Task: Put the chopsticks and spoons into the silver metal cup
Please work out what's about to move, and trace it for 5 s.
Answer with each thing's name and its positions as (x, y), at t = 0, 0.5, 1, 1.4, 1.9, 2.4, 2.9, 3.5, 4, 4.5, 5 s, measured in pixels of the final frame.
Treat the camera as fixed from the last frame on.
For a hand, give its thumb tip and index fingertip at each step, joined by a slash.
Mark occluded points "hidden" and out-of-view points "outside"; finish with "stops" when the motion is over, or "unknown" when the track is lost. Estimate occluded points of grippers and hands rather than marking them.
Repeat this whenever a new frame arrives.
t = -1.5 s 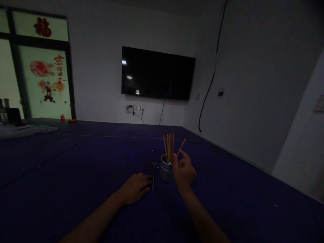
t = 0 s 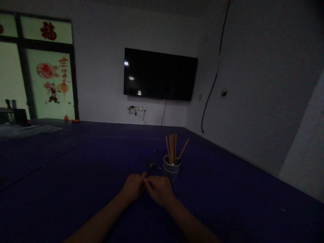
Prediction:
long-handled silver spoon: (148, 171) (138, 170) (138, 170) (137, 170) (138, 169) (149, 167) (150, 168) (148, 175) (149, 173) (149, 164) (160, 171)
left hand: (146, 184)/(146, 181) (142, 182)/(142, 179) (140, 180)/(137, 184) (136, 181)/(134, 183) (135, 180)/(134, 185) (143, 181)/(143, 183) (144, 182)/(143, 184) (143, 185)/(142, 188) (147, 183)/(143, 187) (145, 175)/(142, 178) (149, 182)/(150, 183)
right hand: (146, 181)/(145, 185) (145, 181)/(144, 186) (145, 182)/(145, 187) (144, 183)/(146, 189) (142, 185)/(144, 189) (144, 184)/(145, 189) (144, 184)/(146, 189) (143, 185)/(146, 190) (149, 176)/(150, 183) (154, 171)/(153, 167) (161, 170)/(155, 162)

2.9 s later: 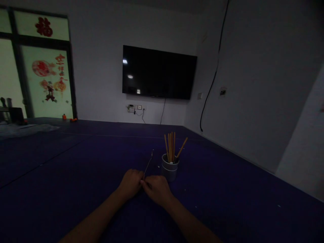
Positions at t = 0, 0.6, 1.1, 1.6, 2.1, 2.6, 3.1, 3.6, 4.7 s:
long-handled silver spoon: (148, 166) (146, 173) (147, 172) (147, 162) (159, 169) (179, 163) (180, 164) (178, 167) (174, 160)
left hand: (142, 181)/(142, 182) (142, 184)/(141, 186) (146, 181)/(142, 185) (143, 173)/(141, 177) (148, 180)/(148, 181) (148, 177)/(147, 179) (150, 178)/(148, 180) (150, 179)/(148, 180) (151, 180)/(147, 184)
right hand: (142, 182)/(144, 187) (142, 183)/(144, 188) (147, 174)/(149, 181) (153, 170)/(151, 165) (159, 168)/(153, 160) (173, 157)/(167, 160) (173, 157)/(170, 155) (172, 158)/(170, 154) (169, 157)/(171, 158)

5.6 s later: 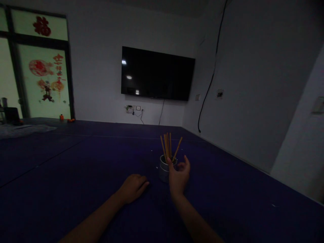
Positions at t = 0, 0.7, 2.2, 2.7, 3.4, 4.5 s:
silver metal cup: (165, 169) (170, 165) (182, 167) (182, 167) (182, 167) (183, 163)
bunch of wooden chopsticks: (167, 146) (173, 146) (187, 148) stops
left hand: (150, 184)/(145, 188) (149, 184)/(146, 188) (144, 182)/(148, 169) (145, 184)/(148, 180) stops
right hand: (170, 160)/(186, 157) (163, 165)/(182, 158) (146, 183)/(141, 184) (147, 184)/(141, 185) (149, 180)/(143, 181) (174, 161)/(198, 161)

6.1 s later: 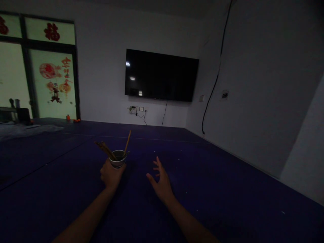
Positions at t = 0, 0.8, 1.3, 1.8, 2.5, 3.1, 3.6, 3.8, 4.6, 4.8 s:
bunch of wooden chopsticks: (107, 151) (108, 148) (108, 146) (111, 144) (116, 143) (118, 138) (85, 120) (88, 129) (78, 183) (77, 184)
right hand: (149, 175)/(159, 158) (151, 170)/(150, 177) (148, 165)/(148, 171) (145, 167)/(146, 174) (134, 144)/(131, 141) (133, 143)/(132, 138) (149, 162)/(145, 157) (148, 167)/(145, 162) (144, 168)/(141, 164) (142, 170)/(141, 166)

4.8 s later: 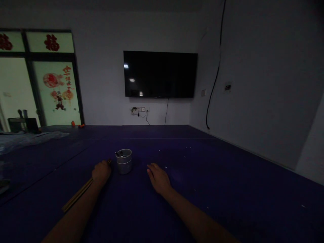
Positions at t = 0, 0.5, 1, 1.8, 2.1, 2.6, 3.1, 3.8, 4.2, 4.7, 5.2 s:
left hand: (107, 166)/(106, 168) (104, 165)/(104, 166) (108, 163)/(106, 166) (105, 163)/(103, 165) (103, 164)/(102, 167) (102, 167)/(104, 167) (107, 156)/(108, 152) (123, 157)/(124, 156) (124, 157)/(124, 156) (123, 158)/(124, 155) (126, 157)/(125, 158)

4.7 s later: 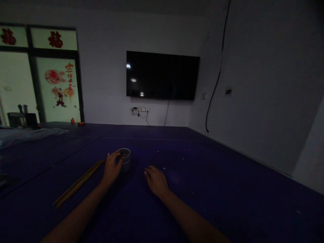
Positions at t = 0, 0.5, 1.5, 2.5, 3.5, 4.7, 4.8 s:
pair of dark-handled spoons: (120, 156) (120, 156) (116, 152) hidden hidden (91, 183) (91, 183)
left hand: (122, 158)/(123, 154) (125, 157)/(124, 158) (120, 153)/(121, 152) (105, 162)/(107, 166) unknown

